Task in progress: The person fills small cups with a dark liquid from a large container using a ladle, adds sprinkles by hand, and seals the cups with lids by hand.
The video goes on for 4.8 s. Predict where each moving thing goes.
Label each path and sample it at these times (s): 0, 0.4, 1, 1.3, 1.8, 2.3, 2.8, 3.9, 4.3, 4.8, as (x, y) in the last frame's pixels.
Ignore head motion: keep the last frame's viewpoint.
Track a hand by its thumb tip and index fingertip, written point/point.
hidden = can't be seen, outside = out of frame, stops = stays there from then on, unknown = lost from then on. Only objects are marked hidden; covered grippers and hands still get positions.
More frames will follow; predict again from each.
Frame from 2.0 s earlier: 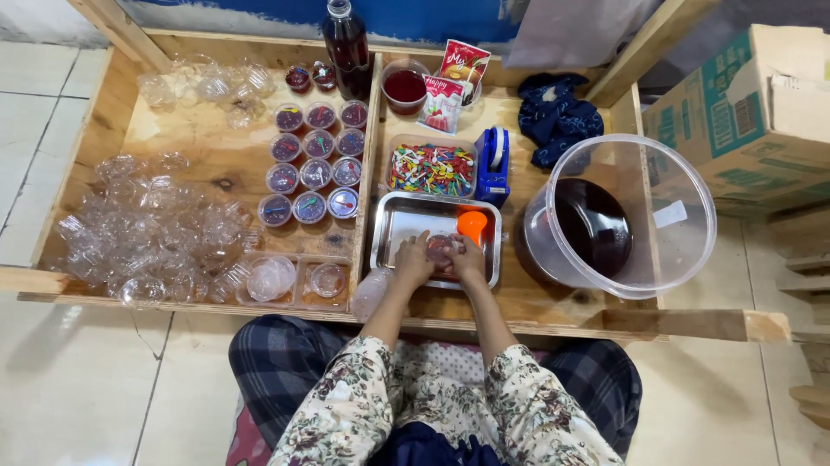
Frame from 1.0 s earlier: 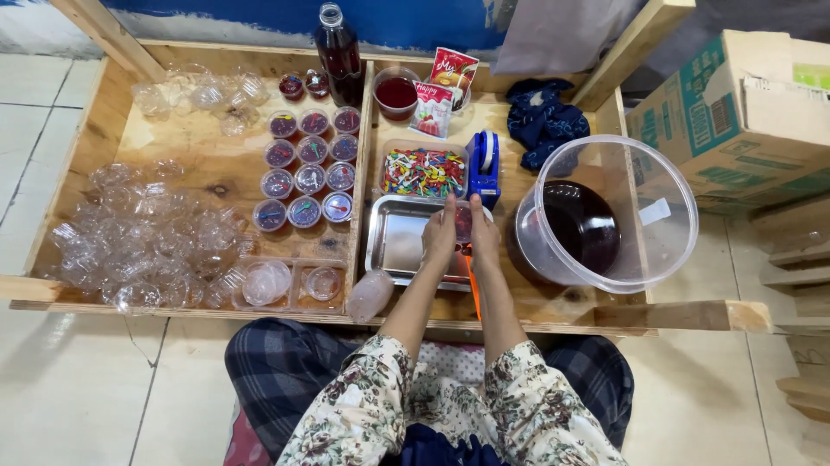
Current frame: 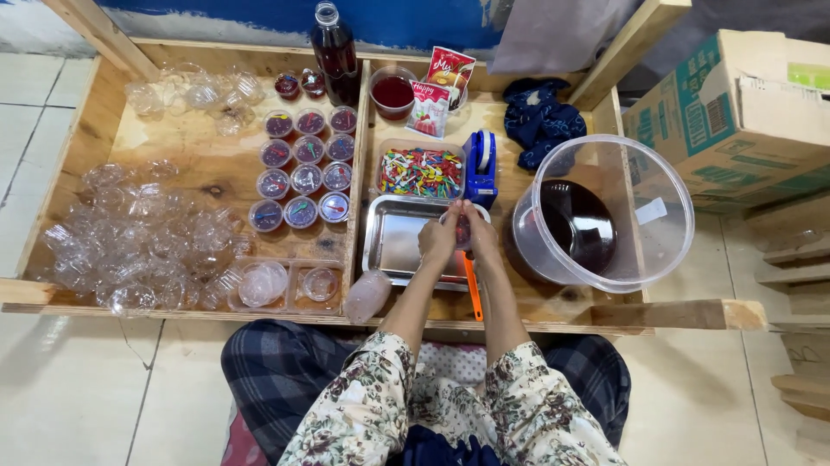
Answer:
lidded cup of dark red liquid: (460, 228) (462, 225) (465, 236) (464, 235) (462, 231) (463, 240) (458, 230) (409, 218) (386, 218) (381, 217)
left hand: (462, 204)/(448, 230) (456, 201)/(454, 225) (465, 215)/(454, 240) (465, 212)/(453, 239) (452, 214)/(449, 238) (461, 219)/(449, 244) (460, 217)/(448, 233) (407, 203)/(399, 227) (385, 203)/(379, 228) (381, 202)/(379, 228)
right hand: (462, 200)/(462, 216) (476, 199)/(465, 218) (467, 205)/(466, 227) (468, 204)/(464, 223) (479, 208)/(466, 222) (462, 211)/(463, 231) (473, 203)/(467, 221) (426, 192)/(429, 189) (414, 202)/(411, 195) (417, 196)/(410, 191)

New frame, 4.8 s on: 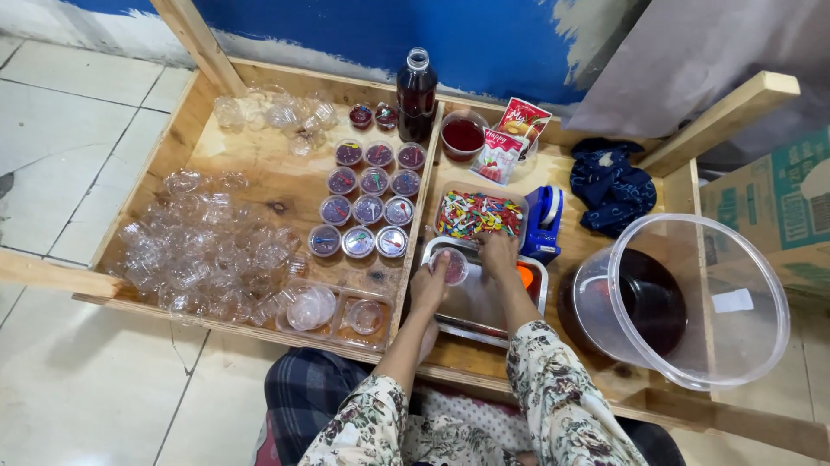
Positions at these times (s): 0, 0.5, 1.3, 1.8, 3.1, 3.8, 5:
lidded cup of dark red liquid: (449, 267) (448, 271) (431, 269) (386, 282) (390, 284) stops
tiny plastic spoon: hidden (498, 227) (435, 253) (391, 273) (390, 281) stops
left hand: (453, 253)/(443, 276) (451, 257)/(442, 279) (426, 259)/(418, 268) (387, 271)/(380, 275) (383, 286)/(381, 277) (384, 285)/(380, 278) (415, 295)/(417, 287)
right hand: (481, 244)/(474, 239) (494, 231)/(498, 226) (444, 252)/(449, 250) (397, 272)/(402, 264) (409, 281)/(399, 274) (405, 277)/(401, 268) (437, 379)/(416, 340)

